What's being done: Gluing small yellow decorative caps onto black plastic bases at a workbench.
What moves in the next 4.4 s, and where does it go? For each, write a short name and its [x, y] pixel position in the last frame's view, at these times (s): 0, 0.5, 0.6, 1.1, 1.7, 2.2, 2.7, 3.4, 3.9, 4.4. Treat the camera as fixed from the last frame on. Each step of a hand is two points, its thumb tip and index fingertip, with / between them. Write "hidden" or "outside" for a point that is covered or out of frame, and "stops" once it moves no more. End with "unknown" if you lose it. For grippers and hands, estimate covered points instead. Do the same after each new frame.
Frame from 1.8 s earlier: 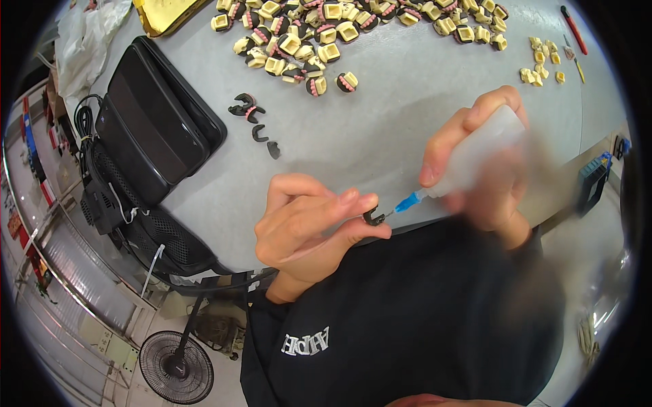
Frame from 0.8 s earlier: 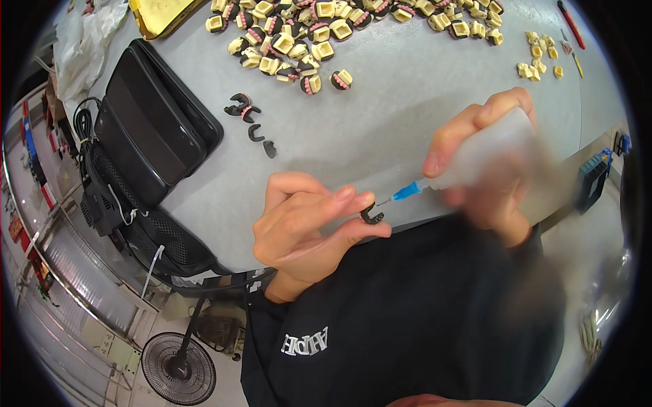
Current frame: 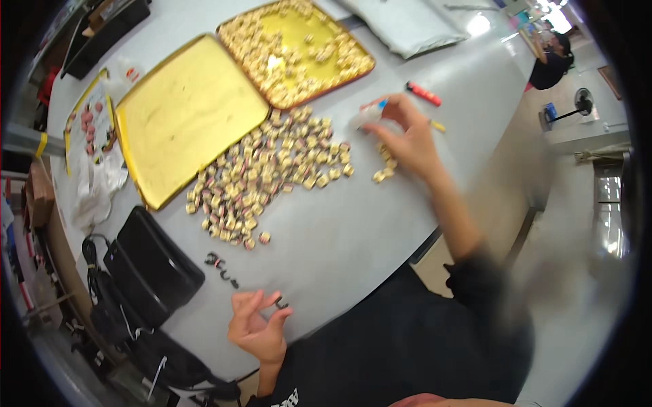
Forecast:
black U-shaped plastic base: [280, 303] [277, 300] [277, 299] [277, 303] [289, 305] [292, 306] [297, 303] [304, 264] [302, 280] [302, 307]
small yellow cap: [378, 177] hidden hidden hidden [297, 289] [294, 302] [299, 301] [305, 263] [302, 282] [301, 306]
left hand: [293, 306]/[261, 290] [290, 302]/[258, 287] [290, 302]/[259, 287] [290, 304]/[260, 291] [301, 307]/[273, 295] [306, 310]/[280, 296] [305, 306]/[289, 295] [278, 314]/[258, 296] [285, 303]/[270, 292] [298, 300]/[299, 296]
right hand: [374, 126]/[381, 101] [384, 191]/[376, 183] [384, 189]/[374, 180] [390, 183]/[379, 177] [309, 289]/[297, 278] [302, 303]/[287, 290] [308, 307]/[289, 288] [314, 264]/[297, 264] [310, 289]/[297, 251] [311, 309]/[290, 265]

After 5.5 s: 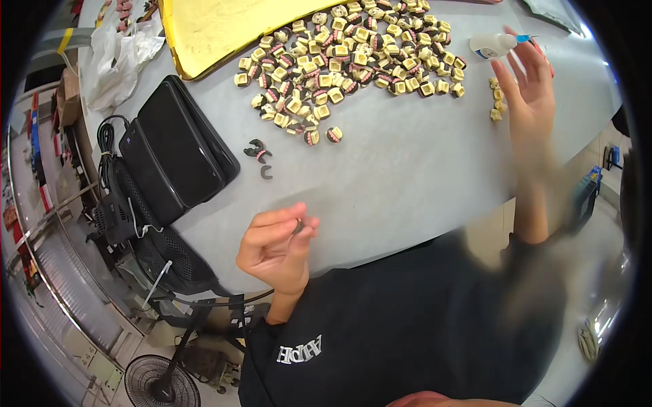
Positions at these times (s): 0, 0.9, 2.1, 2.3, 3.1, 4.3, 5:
glue bottle with blue needle tip: [493, 46] [442, 147] [416, 165] [411, 173] [407, 182] [412, 182] [523, 45]
black U-shaped plastic base: [297, 227] [297, 219] [337, 238] [344, 238] hidden [344, 236] [326, 235]
left hand: [302, 220]/[287, 218] [283, 227]/[293, 199] [357, 264]/[333, 231] [362, 260]/[340, 229] unknown
right hand: [504, 64]/[519, 44] [447, 150]/[424, 113] [450, 167]/[408, 132] [436, 175]/[402, 140] [417, 192]/[399, 153] [427, 197]/[415, 138] [524, 54]/[538, 40]

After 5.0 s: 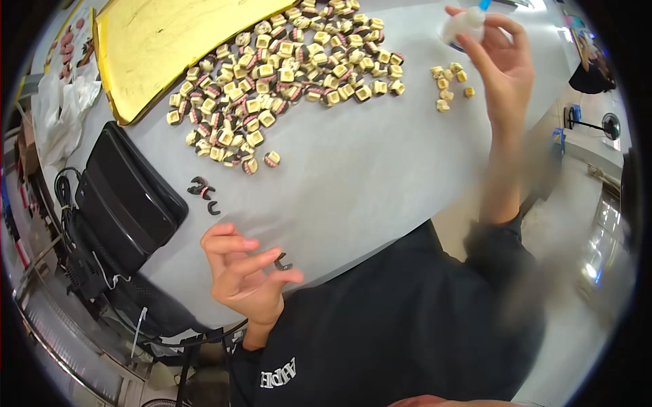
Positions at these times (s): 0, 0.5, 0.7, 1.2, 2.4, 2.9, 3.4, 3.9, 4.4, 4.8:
glue bottle with blue needle tip: [464, 26] [434, 33] stops
black U-shaped plastic base: [282, 263] [282, 264] [298, 259] [299, 262] [306, 227] [308, 241] [316, 251] [306, 240] [309, 241] [310, 165]
small yellow cap: [442, 105] [442, 105] [441, 102] [367, 203] [313, 232] [314, 243] [320, 252] [310, 242] [312, 243] [314, 166]
left hand: [313, 279]/[278, 256] [313, 273]/[277, 257] [326, 272]/[291, 253] [325, 273]/[293, 254] [311, 287]/[276, 254] [319, 268]/[290, 247] [320, 255]/[311, 250] [312, 244]/[307, 242] [316, 247]/[307, 238] [290, 233]/[270, 216]
right hand: [466, 36]/[481, 18] [462, 96]/[472, 82] [446, 111]/[449, 102] [383, 208]/[386, 189] [322, 235]/[297, 226] [321, 240]/[290, 204] [324, 251]/[293, 204] [314, 246]/[286, 209] [317, 253]/[286, 216] [314, 199]/[297, 166]

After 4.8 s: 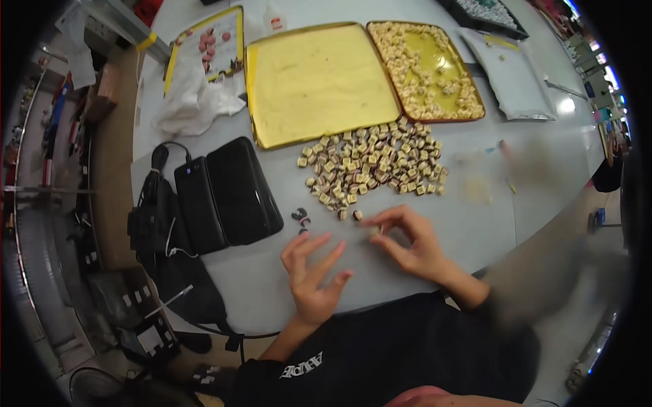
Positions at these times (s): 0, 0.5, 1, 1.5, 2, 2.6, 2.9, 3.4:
glue bottle with blue needle tip: [473, 157] [473, 157] [473, 157] [480, 161] [425, 251] [422, 264] stops
black U-shaped plastic base: [378, 229] [371, 195] stops
small yellow cap: [380, 230] [371, 199] stops
black U-shaped plastic base: [303, 232] [307, 224] [316, 251] [341, 263] [353, 286] [361, 295] stops
left hand: [350, 270]/[344, 252] [310, 246]/[309, 231] [321, 256]/[321, 243] [347, 269]/[342, 251] [358, 295]/[346, 272] [367, 299]/[363, 286] stops
right hand: [374, 251]/[372, 226] [482, 200]/[494, 187] [475, 169]/[492, 154] [480, 171]/[484, 150] [448, 244]/[428, 224] [447, 264]/[423, 243] [443, 267]/[422, 244] [442, 268]/[425, 245]

